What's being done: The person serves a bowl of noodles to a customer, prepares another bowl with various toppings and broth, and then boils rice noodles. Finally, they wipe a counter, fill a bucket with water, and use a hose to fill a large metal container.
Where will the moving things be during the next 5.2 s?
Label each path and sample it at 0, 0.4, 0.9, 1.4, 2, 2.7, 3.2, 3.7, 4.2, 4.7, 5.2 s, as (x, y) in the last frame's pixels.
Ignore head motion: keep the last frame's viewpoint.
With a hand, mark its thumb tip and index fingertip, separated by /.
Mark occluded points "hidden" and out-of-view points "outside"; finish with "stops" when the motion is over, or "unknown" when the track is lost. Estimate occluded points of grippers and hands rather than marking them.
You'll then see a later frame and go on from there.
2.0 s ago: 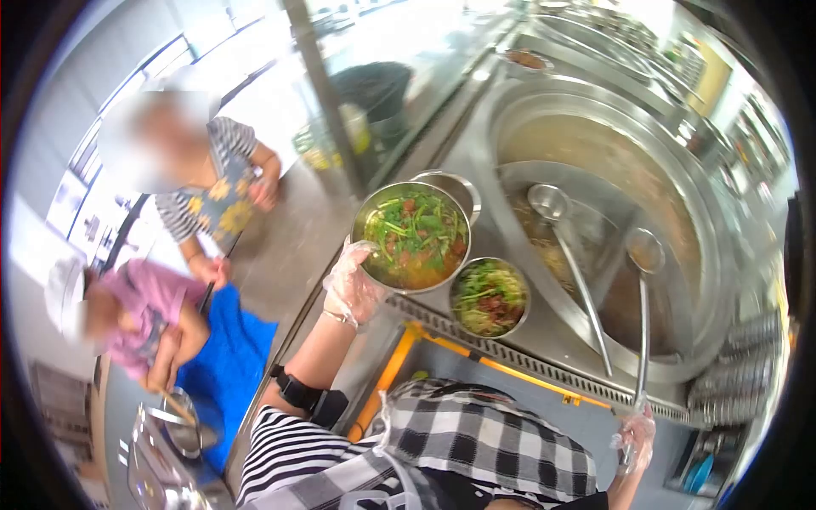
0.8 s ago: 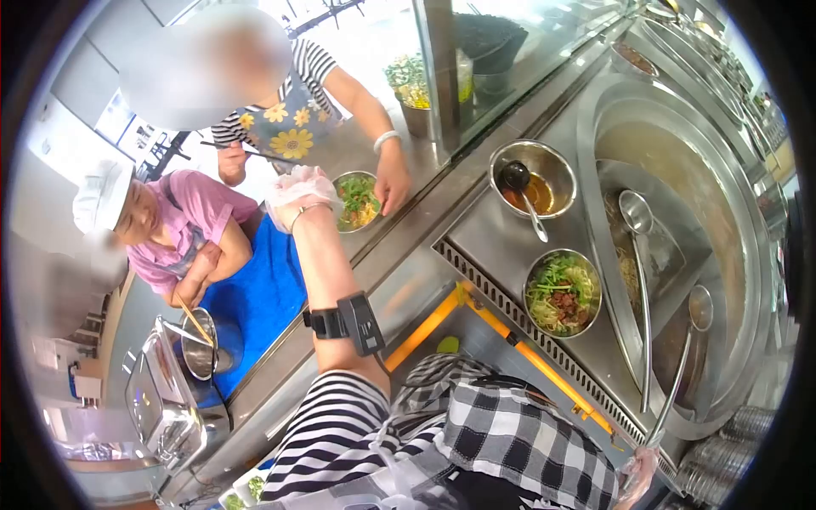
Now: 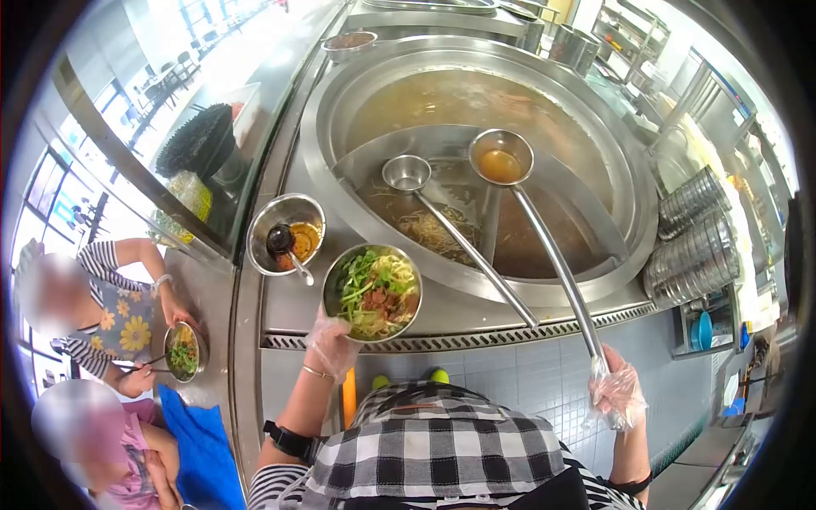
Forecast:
steel bowl of noodles with meat and greens: (372, 293) (401, 230) (409, 224) (404, 280) (445, 230) (434, 240) (254, 365) (196, 371) (198, 386) stops
long steel broth ladle: (542, 236) (497, 236) (501, 229) (571, 230) (577, 249) (555, 252) (518, 269) (333, 299) hidden hidden hidden
left hand: (352, 325)/(352, 288) (381, 254)/(357, 234) (389, 249)/(366, 229) (370, 304)/(368, 277) (424, 253)/(401, 227) (398, 267)/(384, 239) (254, 396)/(229, 370) (206, 391)/(202, 392) outside/(267, 503) outside outside
right hand: (599, 385)/(598, 346) (584, 411)/(587, 366) (596, 403)/(601, 365) (594, 332)/(601, 307) (609, 380)/(612, 345) (601, 391)/(595, 354) (559, 315)/(558, 317) (333, 374)/(319, 356) (278, 470)/(260, 466) outside outside

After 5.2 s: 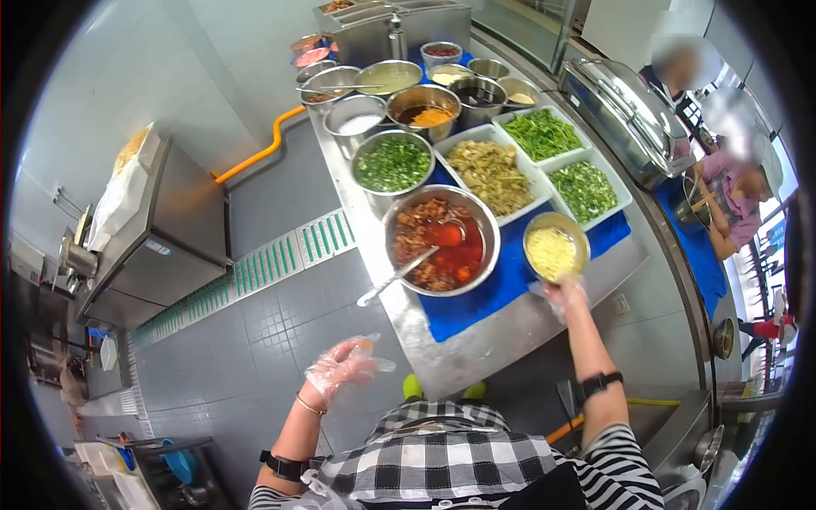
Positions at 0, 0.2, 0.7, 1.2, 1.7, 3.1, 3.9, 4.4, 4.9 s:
steel bowl of yellow noodles: (556, 249) (531, 256) (258, 243) (237, 178) (252, 124) (293, 42) (295, 23) stops
small steel topping ladle: hidden hidden hidden hidden hidden (356, 7) (342, 11) (333, 12) (337, 18)
left hand: (364, 358)/(365, 342) (333, 321)/(348, 310) (243, 270)/(256, 250) (219, 193)/(232, 188) (232, 135)/(245, 134) (278, 40)/(287, 43) (285, 21)/(299, 22) stops
right hand: (559, 274)/(555, 268) (558, 285)/(552, 284) (285, 243)/(301, 258) (315, 159)/(323, 165) (299, 85)/(304, 89) (338, 9)/(338, 3) (323, 8)/(326, 7) (320, 10)/(323, 13) (332, 10)/(334, 13)

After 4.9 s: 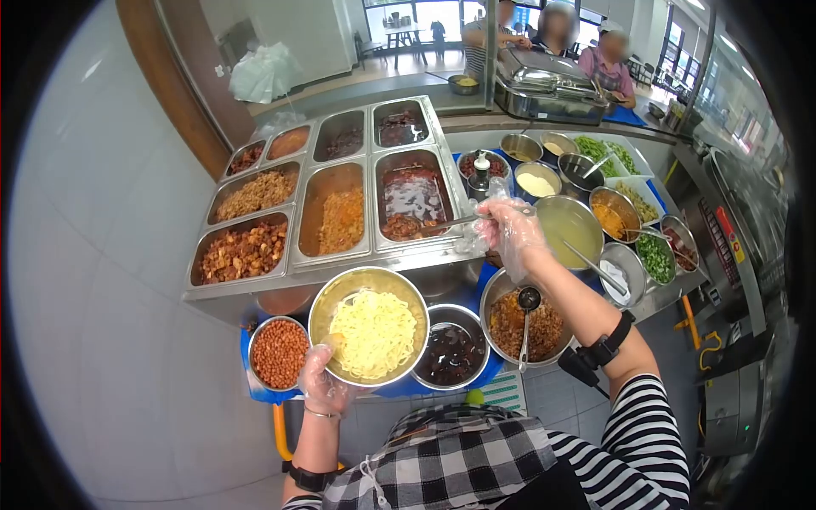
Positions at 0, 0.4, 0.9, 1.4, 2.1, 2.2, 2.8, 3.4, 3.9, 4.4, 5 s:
steel bowl of yellow noodles: (369, 326) (375, 320) (378, 315) (359, 302) (355, 251) (356, 253) (304, 344) (279, 426) (259, 398) (395, 370) (695, 341)
small steel topping ladle: (440, 226) (439, 222) (437, 225) (435, 224) (394, 240) (390, 229) (415, 225) (405, 239) (405, 239) hidden hidden
handful of peanuts: hidden hidden hidden hidden hidden hidden hidden (272, 354) (257, 350) (385, 358) (696, 334)
left hand: (326, 350)/(341, 320) (335, 343)/(350, 311) (337, 340)/(347, 314) (322, 325)/(336, 296) (330, 281)/(324, 251) (329, 284)/(325, 254) (279, 373)/(283, 353) (263, 452)/(266, 434) (247, 421)/(240, 400) (358, 394)/(361, 363) (686, 337)/(680, 324)
right hand: (492, 204)/(480, 210) (468, 241)/(455, 240) (473, 233)/(460, 236) (490, 210)/(478, 215) (483, 317)/(452, 308) (486, 309)/(463, 293) (462, 226)/(459, 221) (276, 359)/(274, 348) (257, 360)/(260, 357) (415, 376)/(412, 376) (712, 371)/(709, 372)

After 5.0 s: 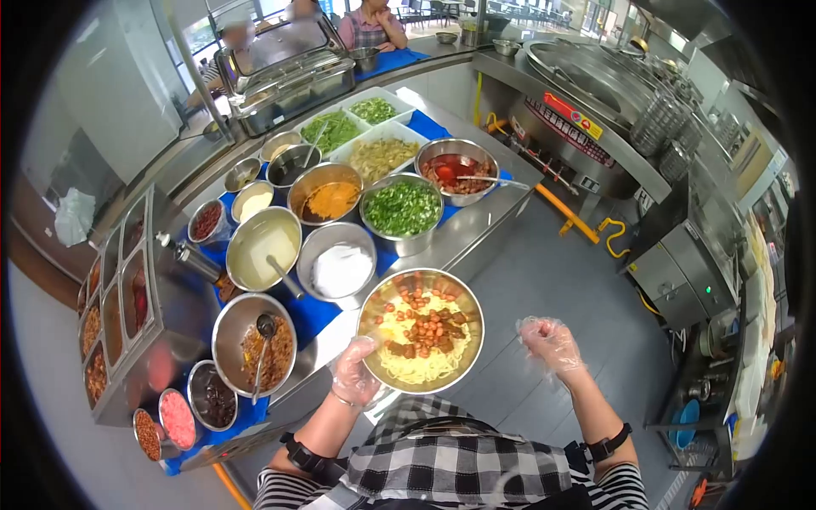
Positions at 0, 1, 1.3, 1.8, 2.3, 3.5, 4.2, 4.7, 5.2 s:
steel bowl of yellow noodles: (420, 330) (316, 126) (317, 129) (361, 54) (495, 19) (562, 35) (579, 18) (567, 28) (572, 38)
long steel broth ladle: hidden hidden hidden hidden hidden (581, 76) (600, 95) (597, 77) (595, 66)
handful of peanuts: (420, 319) (310, 146) (313, 150) (352, 112) (453, 77) hidden hidden hidden hidden
handful of cilantro: hidden (338, 129) (336, 128) (354, 76) (467, 69) (546, 49) (567, 31) (565, 38) (572, 44)
left hand: (367, 344)/(383, 315) (298, 157)/(290, 164) (302, 157)/(298, 166) (346, 123)/(330, 126) (450, 83)/(445, 84) (529, 59)/(525, 62) (548, 42)/(548, 45) (554, 52)/(552, 53) (566, 60)/(561, 59)
right hand: (525, 335)/(523, 336) (341, 131)/(342, 129) (338, 129)/(337, 129) (353, 80)/(346, 82) (479, 58)/(473, 56) (571, 73)/(559, 73) (602, 101)/(605, 103) (604, 76)/(604, 81) (596, 65)/(601, 69)

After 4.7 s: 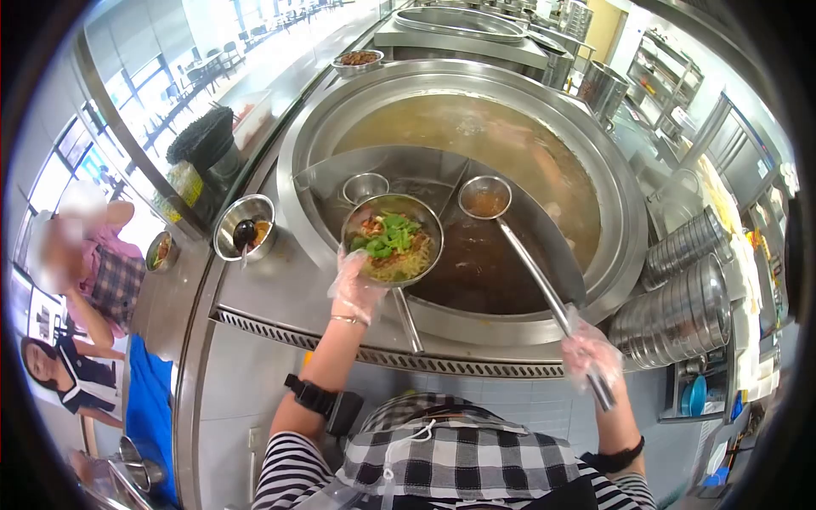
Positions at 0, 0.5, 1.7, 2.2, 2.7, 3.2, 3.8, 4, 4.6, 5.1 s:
steel bowl of yellow noodles: (391, 240) (416, 207) (196, 302) (149, 294) (82, 346) (82, 346) hidden hidden hidden hidden
long steel broth ladle: (525, 261) (526, 250) (511, 277) (473, 276) (469, 280) (469, 280) (469, 280) (469, 280) hidden hidden
handful of cilantro: (389, 235) (417, 204) (202, 297) (149, 293) (77, 349) (77, 349) hidden hidden hidden hidden
left hand: (366, 256)/(356, 232) (405, 222)/(383, 209) (238, 301)/(224, 290) (175, 311)/(174, 300) (109, 344)/(103, 347) (312, 441)/(312, 441) (538, 431)/(536, 429) (587, 420)/(580, 419) (668, 374)/(665, 377) (715, 349)/(712, 349)
right hand: (582, 339)/(569, 322) (579, 393)/(579, 338) (551, 352)/(546, 344) (490, 344)/(469, 359) (384, 350)/(384, 349) (471, 371)/(468, 371) (595, 473)/(595, 471) (634, 435)/(628, 437) (667, 454)/(663, 458) (743, 352)/(743, 352)

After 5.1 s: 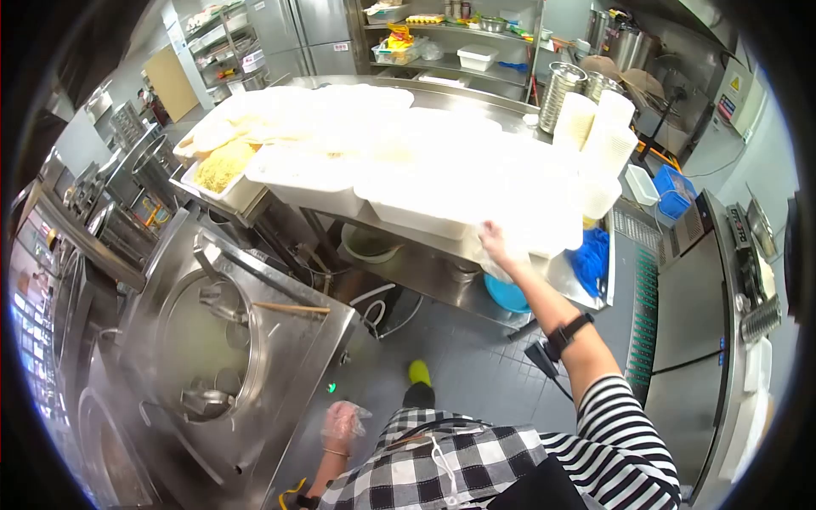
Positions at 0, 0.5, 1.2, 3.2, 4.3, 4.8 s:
bunch of white rice noodles: hidden (458, 180) (459, 74) (132, 177) hidden hidden
steel noodle strainer basket: (236, 331) hidden hidden hidden (235, 346) (218, 319)
left hand: (355, 412)/(354, 414) (364, 241)/(365, 245) (456, 62)/(454, 57) (114, 80)/(110, 74) (226, 354)/(200, 367) (200, 347)/(185, 339)
right hand: (479, 236)/(483, 228) (459, 149)/(467, 144) (471, 46)/(454, 29) (324, 199)/(320, 201) (171, 312)/(145, 307) (184, 320)/(174, 325)

